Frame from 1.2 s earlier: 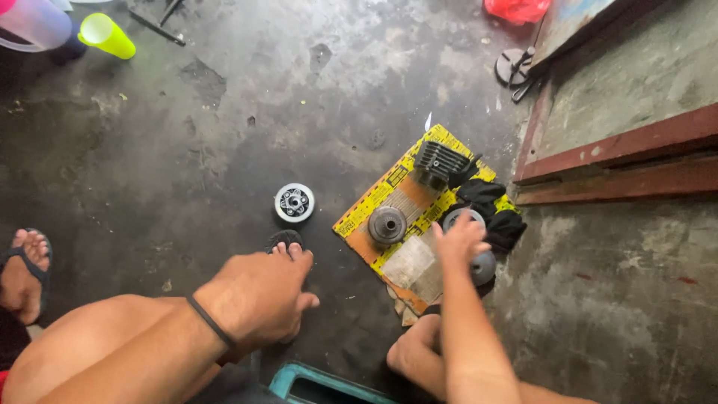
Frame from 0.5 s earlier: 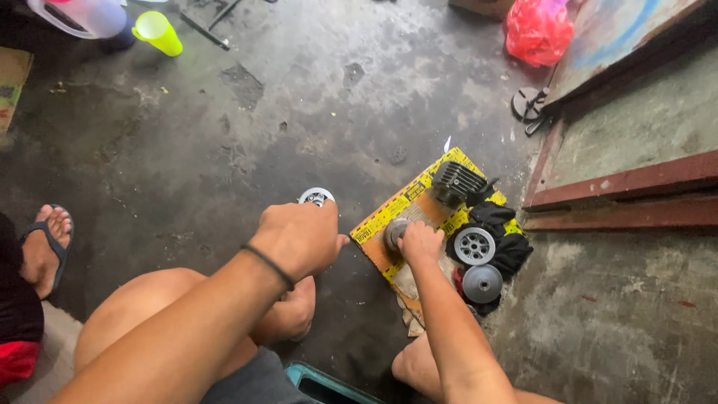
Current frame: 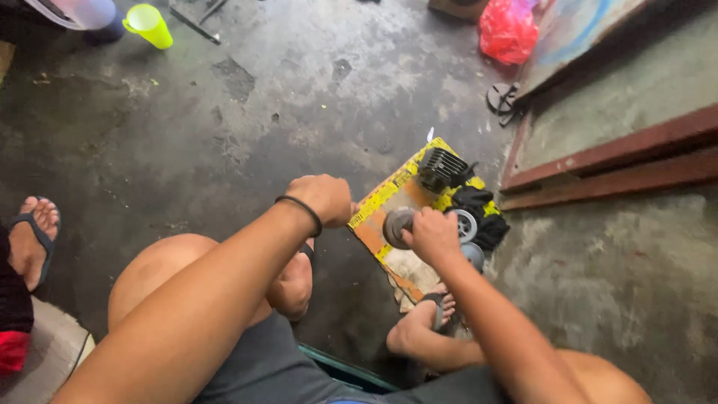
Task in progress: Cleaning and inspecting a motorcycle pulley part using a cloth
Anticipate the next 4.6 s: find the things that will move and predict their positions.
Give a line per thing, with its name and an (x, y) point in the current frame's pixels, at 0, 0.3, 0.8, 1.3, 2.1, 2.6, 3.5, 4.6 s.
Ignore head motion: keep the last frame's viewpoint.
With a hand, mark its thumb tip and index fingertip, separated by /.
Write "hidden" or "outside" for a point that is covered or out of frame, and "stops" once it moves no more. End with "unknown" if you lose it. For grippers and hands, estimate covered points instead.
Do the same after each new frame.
dark metal pulley drum with geared shaft: (398, 228) (423, 309) (498, 348) hidden (400, 257) (427, 258) (422, 251) (406, 279)
small black cloth: hidden hidden hidden hidden (481, 286) (407, 261) (474, 284) (454, 334)
left hand: (350, 205)/(332, 204) (388, 164)/(377, 184) (423, 318)/(399, 232) (400, 324)/(385, 223) (306, 247)/(361, 231) (341, 259)/(368, 240) (361, 283)/(370, 231) (391, 361)/(378, 245)
right hand: (405, 232)/(421, 224) (439, 242)/(453, 239) (446, 266)/(423, 249) (422, 297)/(404, 283) (459, 289)/(476, 267) (413, 274)/(419, 252) (500, 284)/(482, 267) (422, 325)/(430, 311)

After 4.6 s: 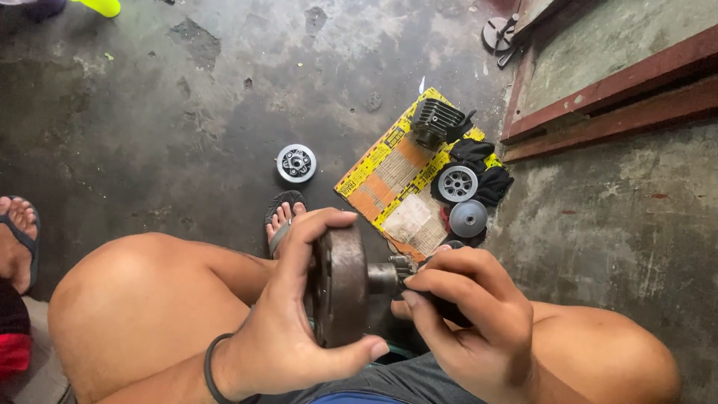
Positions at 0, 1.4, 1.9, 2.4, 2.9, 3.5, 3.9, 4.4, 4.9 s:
dark metal pulley drum with geared shaft: (344, 286) (347, 265) (349, 262) (350, 263) (354, 270) (359, 274) (354, 271) (353, 274) (344, 274)
small black cloth: (444, 305) (440, 292) (421, 260) (454, 273) (446, 286) (440, 284) (436, 283) (446, 289) (460, 269)
left hand: (375, 346)/(346, 219) (375, 319)/(349, 204) (379, 311)/(348, 201) (381, 311)/(351, 204) (386, 320)/(357, 210) (393, 323)/(363, 213) (389, 318)/(358, 209) (390, 325)/(353, 210) (377, 335)/(341, 209)
right hand: (409, 298)/(415, 284) (414, 285)/(417, 274) (409, 280)/(406, 267) (443, 270)/(440, 250) (423, 284)/(428, 266) (409, 282)/(405, 270) (416, 278)/(414, 268) (417, 283)/(423, 267) (444, 265)/(444, 254)

